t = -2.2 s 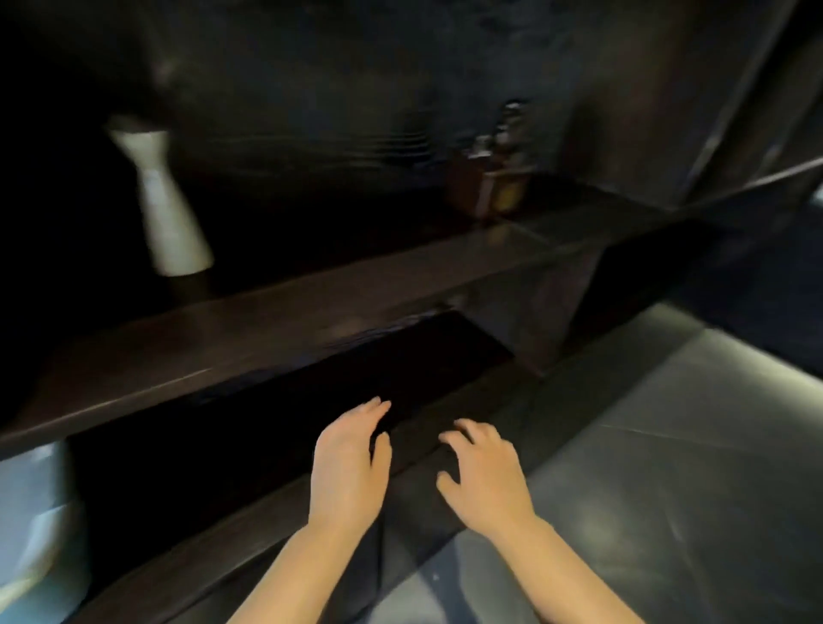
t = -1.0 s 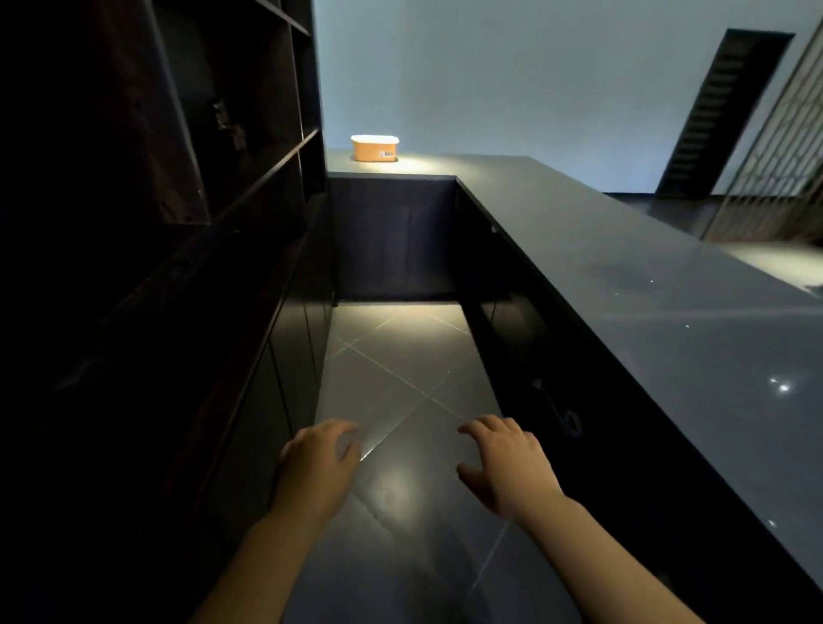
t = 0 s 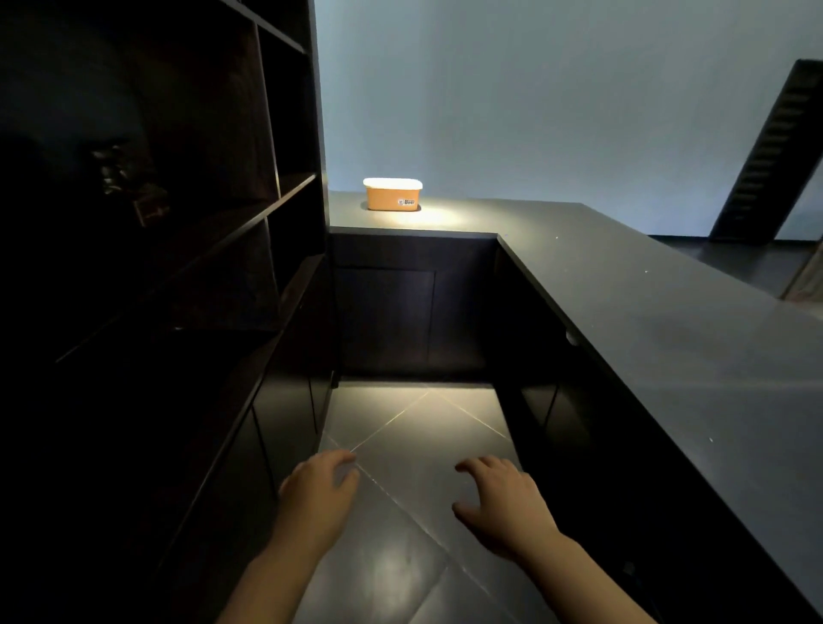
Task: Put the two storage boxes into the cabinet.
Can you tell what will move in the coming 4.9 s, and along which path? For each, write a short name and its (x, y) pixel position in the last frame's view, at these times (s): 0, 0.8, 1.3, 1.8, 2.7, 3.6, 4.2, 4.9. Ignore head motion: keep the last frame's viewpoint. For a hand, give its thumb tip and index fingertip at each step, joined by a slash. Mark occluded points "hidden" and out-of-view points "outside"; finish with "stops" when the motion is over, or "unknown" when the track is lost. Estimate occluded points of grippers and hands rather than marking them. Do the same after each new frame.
orange storage box with cream lid: (392, 194) (392, 194) (392, 194) (392, 194) (393, 189) (393, 204) (391, 211) (373, 241)
left hand: (355, 466)/(355, 448) (419, 272)/(420, 267) (398, 237)/(398, 234) (401, 209)/(401, 208) (372, 181)/(370, 177) (366, 181)/(365, 179) (363, 194)/(358, 191) (370, 233)/(356, 234)
right hand: (451, 497)/(452, 458) (463, 280)/(464, 270) (430, 243)/(430, 235) (426, 215)/(428, 207) (414, 184)/(418, 180) (416, 184)/(420, 189) (410, 188)/(412, 191) (371, 207)/(380, 214)

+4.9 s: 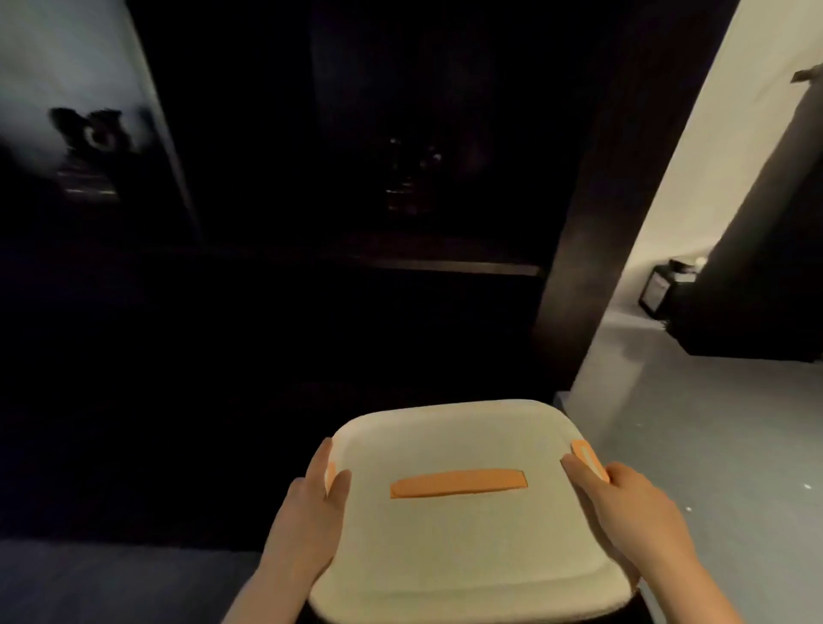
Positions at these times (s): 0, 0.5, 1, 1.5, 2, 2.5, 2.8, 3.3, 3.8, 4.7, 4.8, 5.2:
orange storage box with cream lid: (465, 508) outside outside outside outside outside outside outside outside outside outside outside
left hand: (341, 466)/(322, 428) outside outside outside outside outside outside outside outside outside outside outside
right hand: (568, 452)/(592, 499) (26, 458)/(83, 479) outside outside outside outside outside outside outside outside outside outside

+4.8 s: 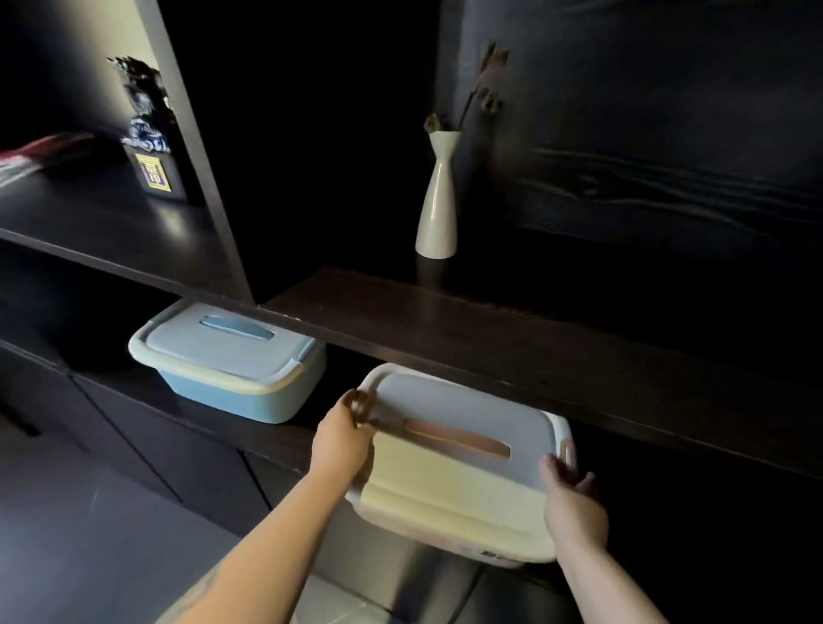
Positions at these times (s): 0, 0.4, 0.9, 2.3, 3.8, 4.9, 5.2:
orange storage box with cream lid: (457, 463) (426, 422) (419, 411) stops
dark cabinet door: (379, 556) (379, 556) (379, 556) (379, 556) outside outside outside
left hand: (371, 423)/(359, 390) (361, 427)/(334, 392) (329, 483)/(304, 439) (229, 511)/(256, 474) outside (130, 569)/(174, 537) (182, 492)/(221, 464)
right hand: (549, 453)/(587, 480) (513, 414)/(549, 438) (477, 485)/(495, 480) (218, 511)/(257, 453) outside (184, 582)/(221, 550) (218, 510)/(249, 482)

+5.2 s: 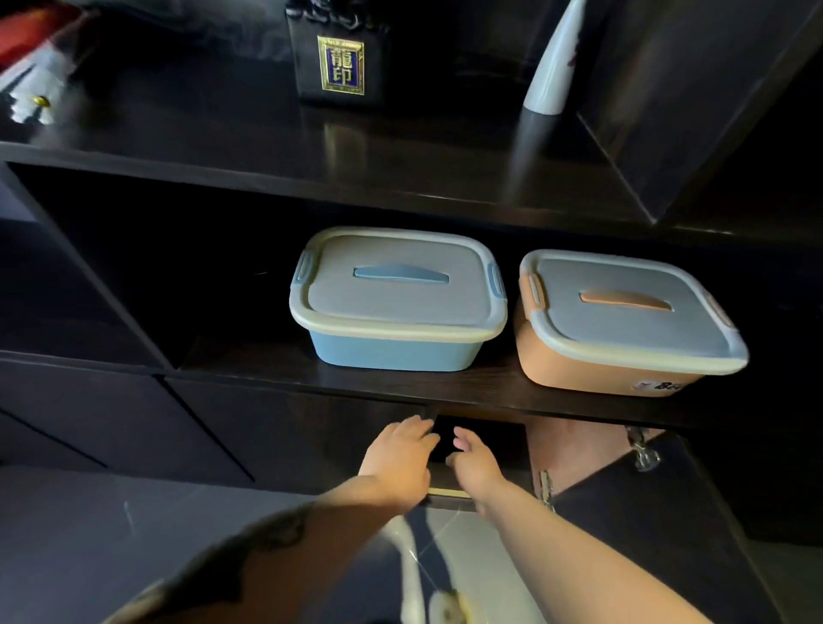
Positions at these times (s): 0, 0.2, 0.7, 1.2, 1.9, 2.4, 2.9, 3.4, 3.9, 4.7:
blue storage box with cream lid: (399, 299) (399, 299) (399, 299) (399, 299) (399, 299) (399, 299) (399, 299) (404, 299) (396, 307) (295, 477)
dark cabinet door: (296, 437) (296, 437) (296, 437) (312, 454) (250, 493) (178, 543) (209, 506) stops
left hand: (421, 458)/(437, 421) (426, 443)/(437, 403) (421, 440)/(433, 393) (434, 440)/(431, 423) outside outside (106, 593)/(69, 561) (336, 283)/(319, 252) (303, 301)/(287, 267) (170, 530)/(154, 482)
right hand: (454, 464)/(455, 431) (432, 441)/(436, 411) (431, 437)/(427, 419) (435, 442)/(435, 458) outside outside (358, 469)/(349, 442) (466, 304)/(498, 277) (467, 290)/(502, 284) (376, 470)/(409, 419)

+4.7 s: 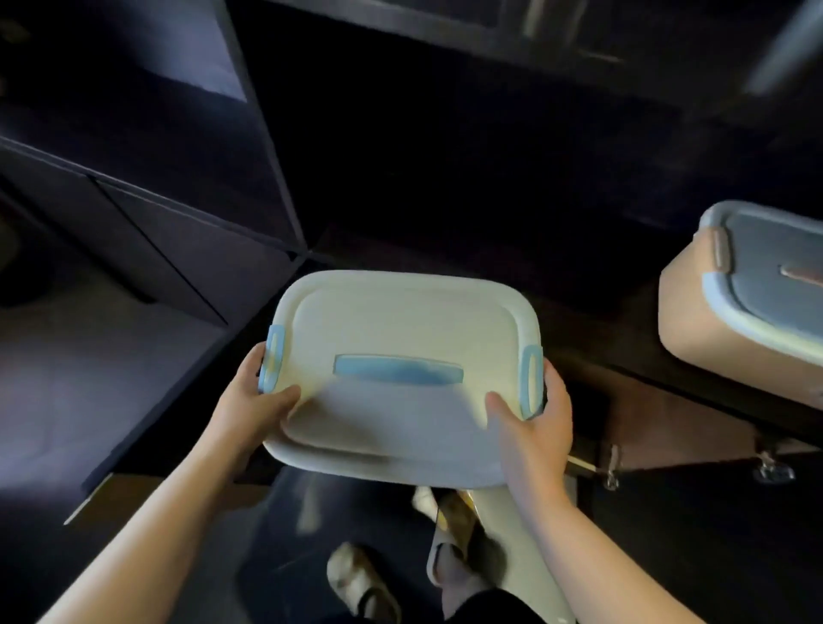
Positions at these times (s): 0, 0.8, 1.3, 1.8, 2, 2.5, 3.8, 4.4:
orange storage box with cream lid: (759, 299) hidden hidden hidden hidden hidden (810, 319) (797, 323)
blue storage box with cream lid: (401, 377) (426, 407) (440, 392) (439, 381) (439, 368) (449, 364) stops
left hand: (302, 388)/(297, 344) (371, 418)/(362, 390) (398, 381)/(393, 368) (414, 402)/(416, 380) (415, 389)/(417, 369) (416, 421)/(418, 401) (745, 304)/(742, 250) (708, 283)/(718, 231)
right hand: (489, 394)/(533, 355) (477, 431)/(491, 403) (477, 414)/(495, 397) (439, 414)/(439, 390) (444, 402)/(439, 375) (440, 438)/(443, 409) outside outside

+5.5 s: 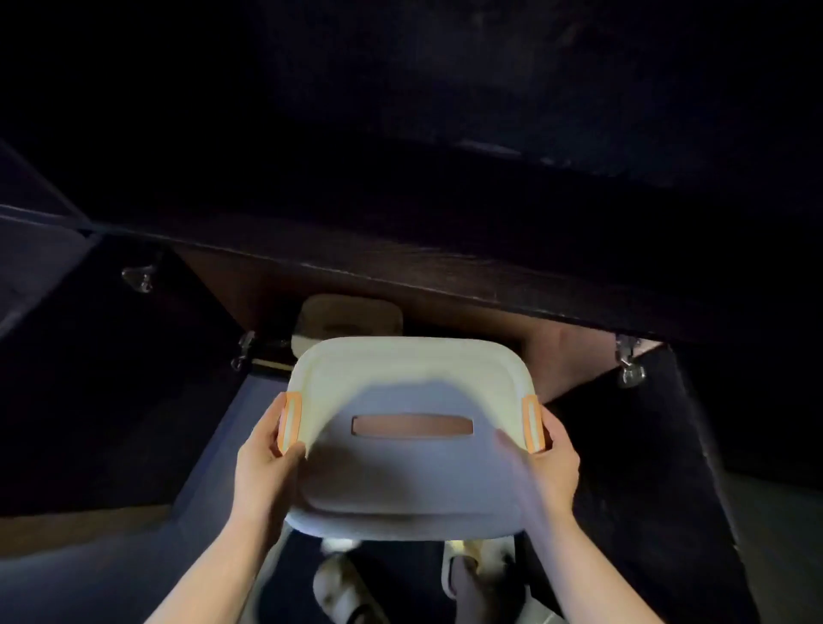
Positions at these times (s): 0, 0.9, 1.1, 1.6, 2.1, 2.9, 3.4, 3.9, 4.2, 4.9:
orange storage box with cream lid: (411, 437) (453, 394) (456, 386) (455, 383) (451, 362) (431, 360) stops
dark cabinet door: (643, 476) (643, 476) (643, 476) (643, 476) (643, 476) (643, 476) (643, 476) (643, 476) (643, 476) (610, 513)
dark cabinet door: (109, 386) (109, 386) (109, 386) (109, 386) (109, 386) (109, 386) outside (63, 418) (177, 382) (291, 355)
left hand: (297, 456)/(301, 394) (408, 407)/(396, 376) (416, 393)/(406, 361) (434, 407)/(431, 381) (424, 394)/(423, 370) (236, 446)/(209, 415) outside (81, 544)/(64, 538) (294, 423)/(277, 409) (486, 457)/(468, 408)
right hand: (493, 430)/(522, 403) (498, 403)/(512, 387) (497, 391)/(516, 376) (454, 418)/(455, 390) (459, 391)/(452, 363) (324, 420)/(299, 390) outside (56, 475)/(72, 458) (234, 386)/(213, 376) (623, 459)/(618, 415)

